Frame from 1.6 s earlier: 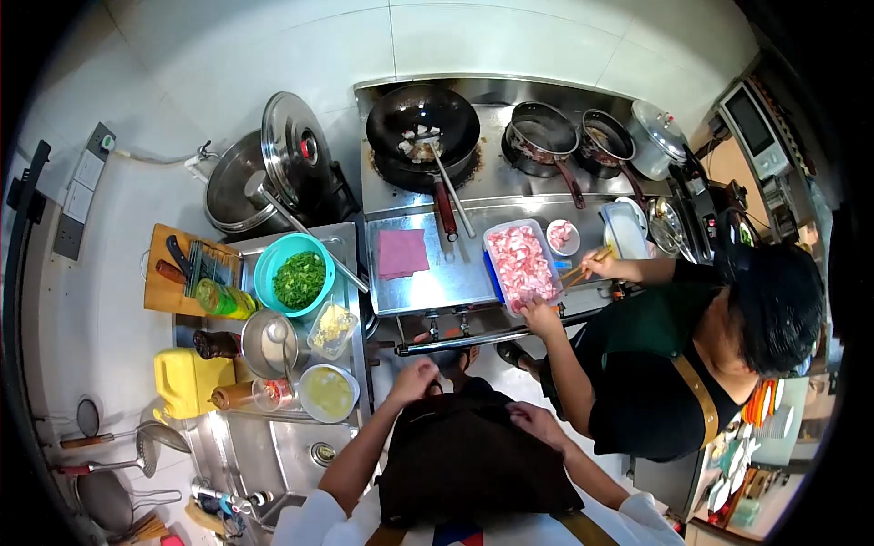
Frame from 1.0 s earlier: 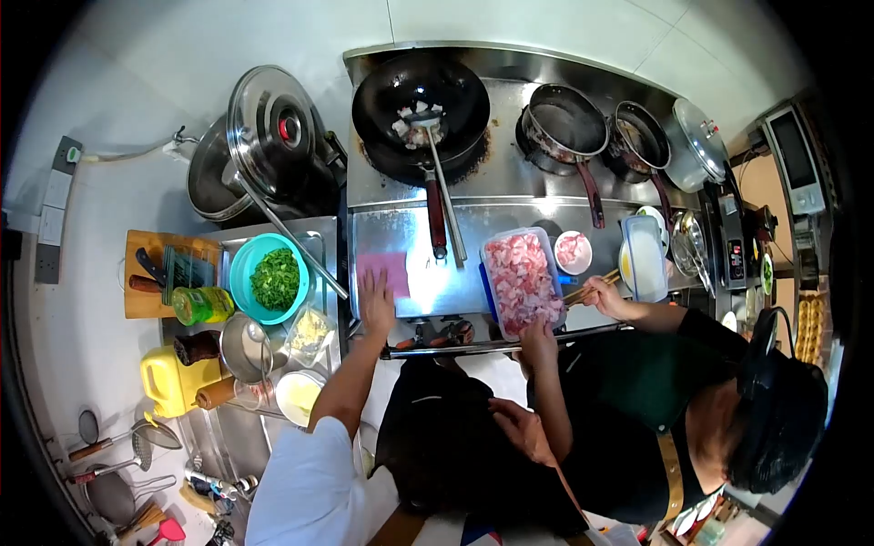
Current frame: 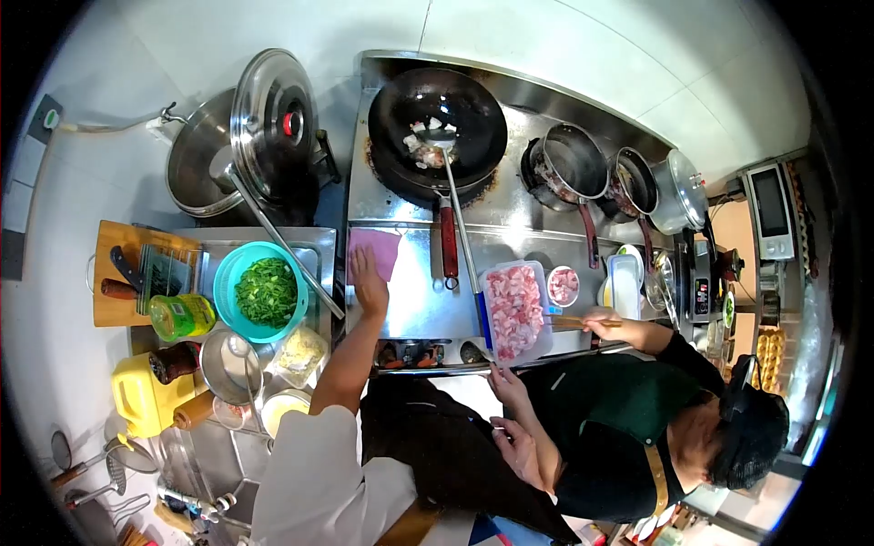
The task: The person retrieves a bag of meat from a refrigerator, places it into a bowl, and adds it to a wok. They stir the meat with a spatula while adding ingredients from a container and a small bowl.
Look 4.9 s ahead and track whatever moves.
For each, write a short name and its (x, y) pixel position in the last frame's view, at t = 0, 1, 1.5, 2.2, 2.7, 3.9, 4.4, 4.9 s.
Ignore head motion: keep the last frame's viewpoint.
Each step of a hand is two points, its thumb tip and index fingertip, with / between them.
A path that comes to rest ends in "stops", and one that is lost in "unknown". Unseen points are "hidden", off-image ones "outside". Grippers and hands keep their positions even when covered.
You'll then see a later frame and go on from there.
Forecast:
pink cleaning cloth: (374, 253) (416, 241) (495, 246) (391, 297) (443, 338) (284, 505) (341, 444) (394, 312)
left hand: (371, 272)/(370, 246) (427, 239)/(422, 231) (485, 253)/(498, 241) (385, 306)/(391, 295) (442, 328)/(440, 321) (281, 510)/(283, 507) (333, 453)/(329, 440) (416, 355)/(408, 341)
right hand: (490, 420)/(486, 412) (496, 435)/(495, 425) (494, 448)/(490, 440) (489, 457)/(487, 446) (508, 488)/(505, 479) (416, 514)/(411, 505) (433, 467)/(428, 457) (495, 372)/(491, 360)

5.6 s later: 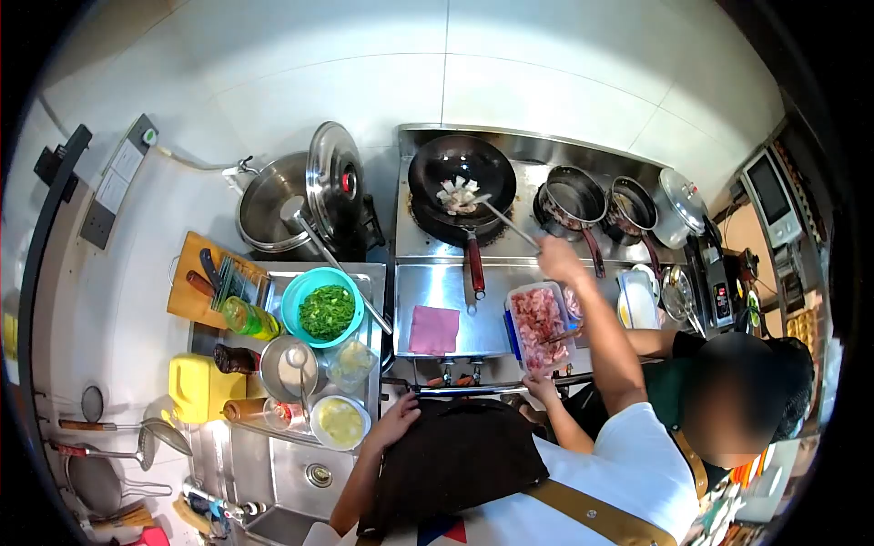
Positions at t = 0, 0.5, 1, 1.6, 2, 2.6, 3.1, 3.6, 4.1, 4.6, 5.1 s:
long metal spatula: (507, 221) (478, 199) (513, 214) (520, 200) (485, 175) (505, 219) (496, 208) (490, 209) (490, 201) (512, 215) (494, 207)
left hand: (418, 411)/(416, 395) (416, 424)/(426, 422) (406, 420)/(412, 418) (418, 402)/(416, 391) (423, 404)/(422, 392) (428, 398)/(427, 385) (432, 393)/(428, 379) (436, 392)/(433, 379) (444, 387)/(443, 377) (476, 289)/(480, 296) (448, 303)/(455, 305)
right hand: (536, 266)/(532, 253) (491, 234)/(492, 227) (530, 358)/(529, 356) (533, 206)/(534, 207) (496, 187)/(495, 189) (537, 236)/(537, 234) (521, 235)/(516, 225) (510, 234)/(509, 230) (516, 220)/(513, 216) (544, 234)/(542, 233) (515, 232)/(511, 224)

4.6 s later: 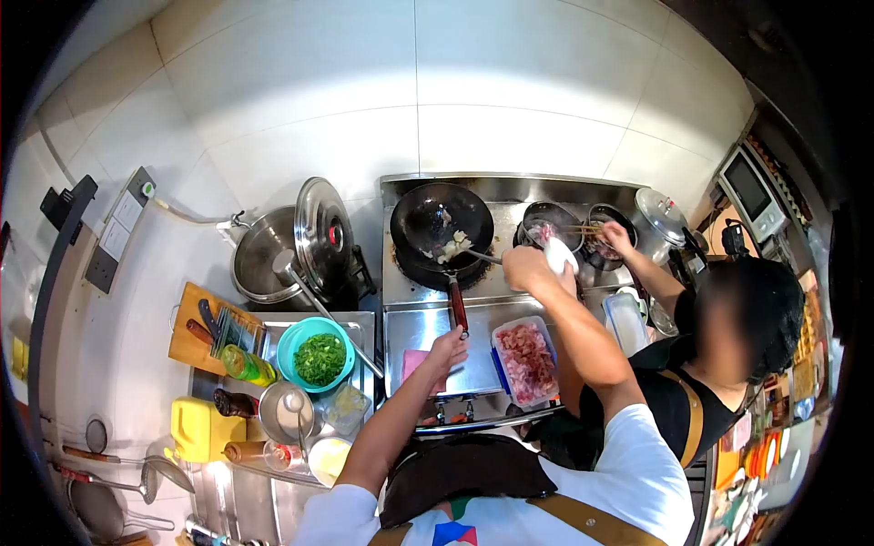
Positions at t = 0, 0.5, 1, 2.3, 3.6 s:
long metal spatula: (485, 257) (471, 251) (472, 261) (470, 247) (497, 242)
left hand: (459, 330)/(464, 336) (432, 345)/(440, 346) (405, 426)/(411, 421) (419, 457)/(417, 447) (420, 451)/(416, 439)
right hand: (515, 272)/(514, 271) (491, 272)/(488, 265) (507, 283)/(505, 280) (496, 246)/(497, 251) (529, 257)/(528, 258)

